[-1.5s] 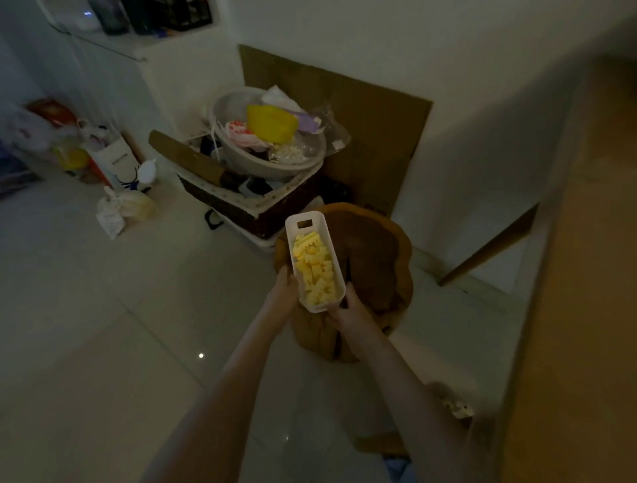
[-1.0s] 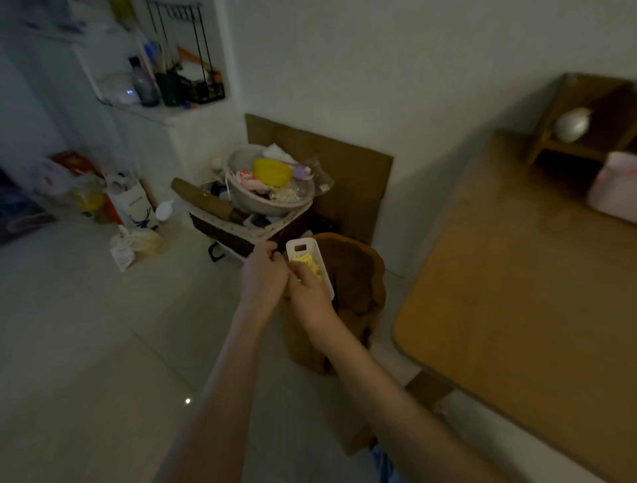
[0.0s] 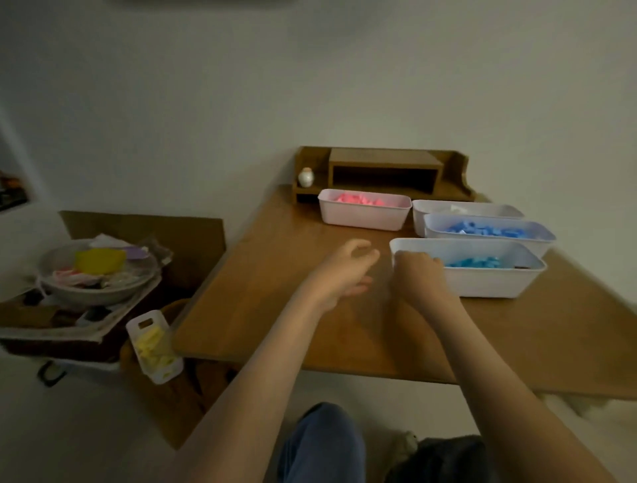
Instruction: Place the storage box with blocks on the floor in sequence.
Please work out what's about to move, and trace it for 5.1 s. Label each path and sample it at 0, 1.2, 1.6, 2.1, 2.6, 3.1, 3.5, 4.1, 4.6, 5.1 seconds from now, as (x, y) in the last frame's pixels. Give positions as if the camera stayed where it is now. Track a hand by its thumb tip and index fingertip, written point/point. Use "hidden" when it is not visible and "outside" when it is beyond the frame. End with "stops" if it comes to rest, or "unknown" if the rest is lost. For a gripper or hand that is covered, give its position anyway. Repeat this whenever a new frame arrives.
white box of yellow blocks: (154, 347) (154, 347) (154, 347) (150, 340) (139, 350) stops
white box of teal blocks: (470, 267) (91, 264) (132, 301) (200, 331) (180, 335) (173, 326) stops
white box of blue blocks: (489, 235) (489, 235) (489, 235) (489, 235) (489, 235) (489, 235) (489, 235) (489, 235) (462, 238) (280, 228)
left hand: (376, 251)/(368, 244) (86, 294)/(95, 302) (110, 347)/(125, 343) (162, 379)/(154, 361) (140, 389)/(135, 386) (100, 361)/(82, 355) (60, 295)/(64, 288) (324, 230)/(316, 224) (367, 245)/(356, 251) (245, 224)/(254, 240)
right hand: (395, 280)/(396, 267) (80, 288)/(107, 267) (143, 326)/(152, 309) (212, 343)/(214, 335) (196, 347)/(208, 334) (104, 353)/(105, 349) (35, 293)/(32, 293) (374, 222)/(389, 191) (408, 240)/(414, 232) (247, 249)/(247, 241)

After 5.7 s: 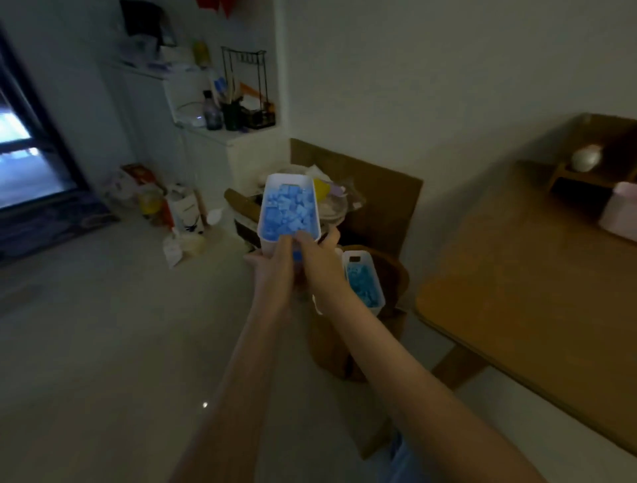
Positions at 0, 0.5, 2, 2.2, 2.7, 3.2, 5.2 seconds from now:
white box of blue blocks: (290, 213) (360, 253) (392, 282) stops
box of pink blocks: (622, 210) (622, 210) (622, 210) (622, 210) (622, 210) (622, 210) (338, 258)
left hand: (293, 231)/(282, 244) (339, 271)/(341, 281) (347, 289)/(340, 293) (344, 278)/(339, 279) (240, 272)/(240, 272) (449, 202)/(449, 200) (313, 258)/(312, 270)
right hand: (299, 231)/(320, 222) (371, 272)/(375, 264) (400, 303)/(404, 305) (381, 290)/(397, 280) (263, 275)/(257, 259) (467, 196)/(464, 177) (346, 263)/(346, 261)

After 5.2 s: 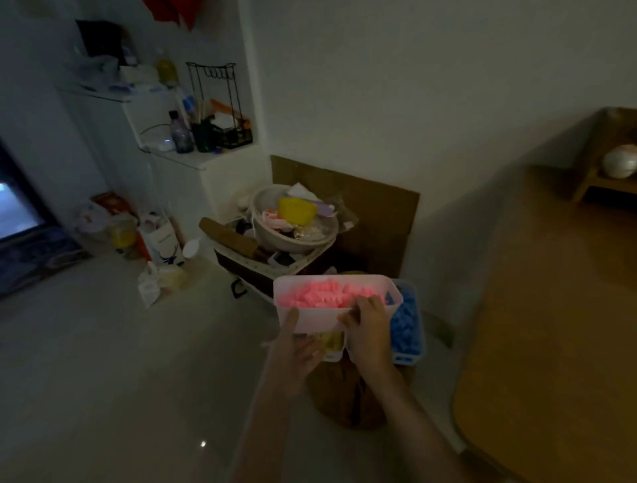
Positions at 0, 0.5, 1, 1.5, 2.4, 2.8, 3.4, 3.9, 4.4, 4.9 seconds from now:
box of pink blocks: (336, 302) (376, 291) (360, 284) stops
white box of white blocks: outside outside outside outside outside outside outside (377, 234) (309, 313) (365, 323)
left hand: (305, 312)/(305, 323) (343, 300)/(347, 304) (331, 287)/(325, 286) (310, 299)/(304, 289) outside outside outside (314, 259)/(295, 253) (246, 320)/(246, 319) (326, 318)/(321, 316)
right hand: (347, 314)/(347, 310) (381, 310)/(380, 301) (373, 316)/(383, 287) (335, 308)/(339, 288) outside outside outside (341, 272)/(346, 257) (309, 336)/(307, 329) (377, 342)/(364, 329)

